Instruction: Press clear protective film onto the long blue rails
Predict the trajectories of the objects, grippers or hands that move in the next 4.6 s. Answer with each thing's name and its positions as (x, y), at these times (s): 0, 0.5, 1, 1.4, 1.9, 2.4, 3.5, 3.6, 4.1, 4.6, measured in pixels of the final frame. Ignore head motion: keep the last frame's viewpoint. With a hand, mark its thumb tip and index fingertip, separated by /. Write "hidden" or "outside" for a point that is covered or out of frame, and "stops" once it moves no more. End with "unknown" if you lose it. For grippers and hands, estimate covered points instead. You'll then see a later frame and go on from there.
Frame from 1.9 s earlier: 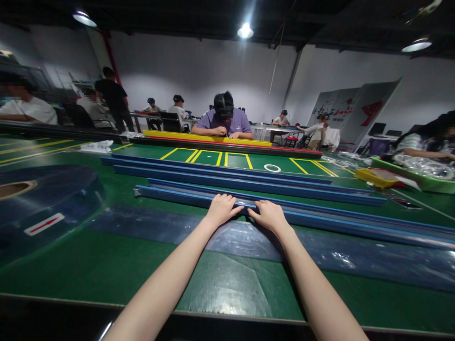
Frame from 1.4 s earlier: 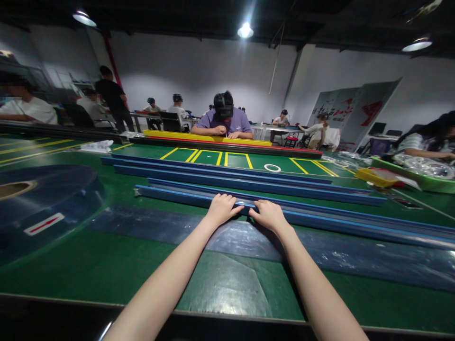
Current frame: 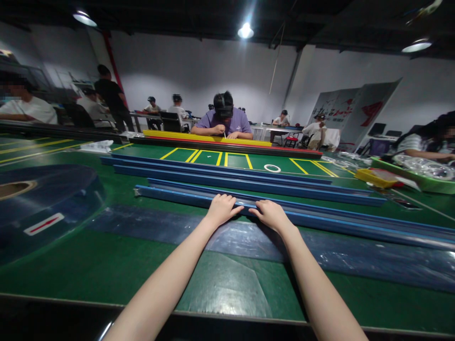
left hand: (243, 208)/(233, 206) (243, 209)/(236, 206) (247, 214)/(238, 211) (247, 217)/(239, 213) (246, 215)/(239, 215) (229, 206)/(227, 211) (218, 213)/(210, 209) stops
right hand: (251, 210)/(256, 212) (255, 209)/(261, 214) (263, 212)/(269, 219) (262, 216)/(271, 222) (248, 217)/(256, 217) (244, 215)/(249, 215) (237, 215)/(240, 217) (238, 216)/(240, 217) (237, 216)/(241, 217) (242, 215)/(246, 220)

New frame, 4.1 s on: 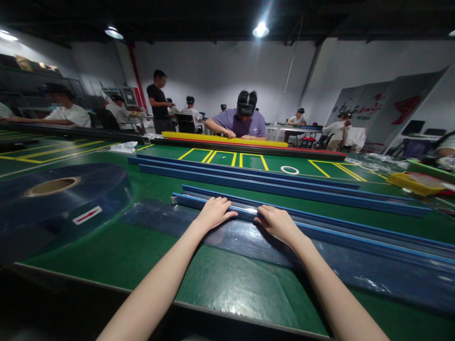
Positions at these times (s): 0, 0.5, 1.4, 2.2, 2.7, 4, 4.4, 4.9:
long blue channel rail: (311, 226) (313, 230) (320, 233) (320, 231) (320, 231) (317, 230) stops
left hand: (237, 214)/(228, 210) (238, 215)/(230, 211) (236, 214)/(227, 211) (236, 214)/(228, 211) (236, 214)/(229, 211) (215, 198)/(213, 205) (208, 195)/(205, 203) (203, 193)/(200, 198)
right hand: (256, 218)/(259, 219) (261, 218)/(265, 223) (258, 223)/(264, 222) (256, 222)/(260, 220) (256, 222)/(260, 219) (250, 217)/(255, 202) stops

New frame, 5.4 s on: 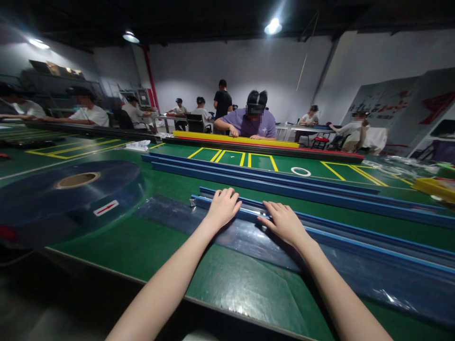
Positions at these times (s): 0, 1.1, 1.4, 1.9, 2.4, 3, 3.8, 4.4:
long blue channel rail: (321, 234) (320, 232) (307, 227) (301, 226) (296, 223) (277, 210) (286, 203) (280, 199)
left hand: (240, 202)/(238, 198) (243, 213)/(243, 198) (223, 204)/(225, 192) (230, 206)/(229, 194) (252, 213)/(251, 197) (223, 199)/(225, 188) (218, 191)/(220, 180) (215, 186)/(216, 174)
right hand: (258, 218)/(262, 203) (272, 221)/(269, 204) (279, 221)/(274, 204) (275, 218)/(272, 203) (271, 217)/(271, 201) (289, 213)/(290, 201) (274, 202)/(278, 191) unknown

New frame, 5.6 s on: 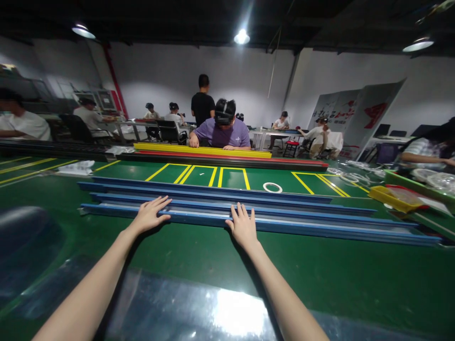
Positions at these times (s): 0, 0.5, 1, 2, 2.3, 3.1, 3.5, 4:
long blue channel rail: (212, 193) (212, 193) (212, 193) (220, 194) (226, 194) (231, 189) (240, 197) (251, 211)
left hand: (169, 215)/(172, 200) (167, 212)/(170, 198) (170, 215)/(172, 199) (222, 192)/(217, 186) (224, 192)/(218, 187) (222, 192)/(218, 179) (225, 194)/(221, 177) (245, 224)/(236, 197)
right hand: (227, 220)/(231, 206) (222, 217)/(227, 203) (221, 218)/(227, 204) (242, 195)/(245, 190) (240, 195)/(247, 191) (243, 192)/(250, 181) (255, 194)/(260, 178) (282, 224)/(290, 197)

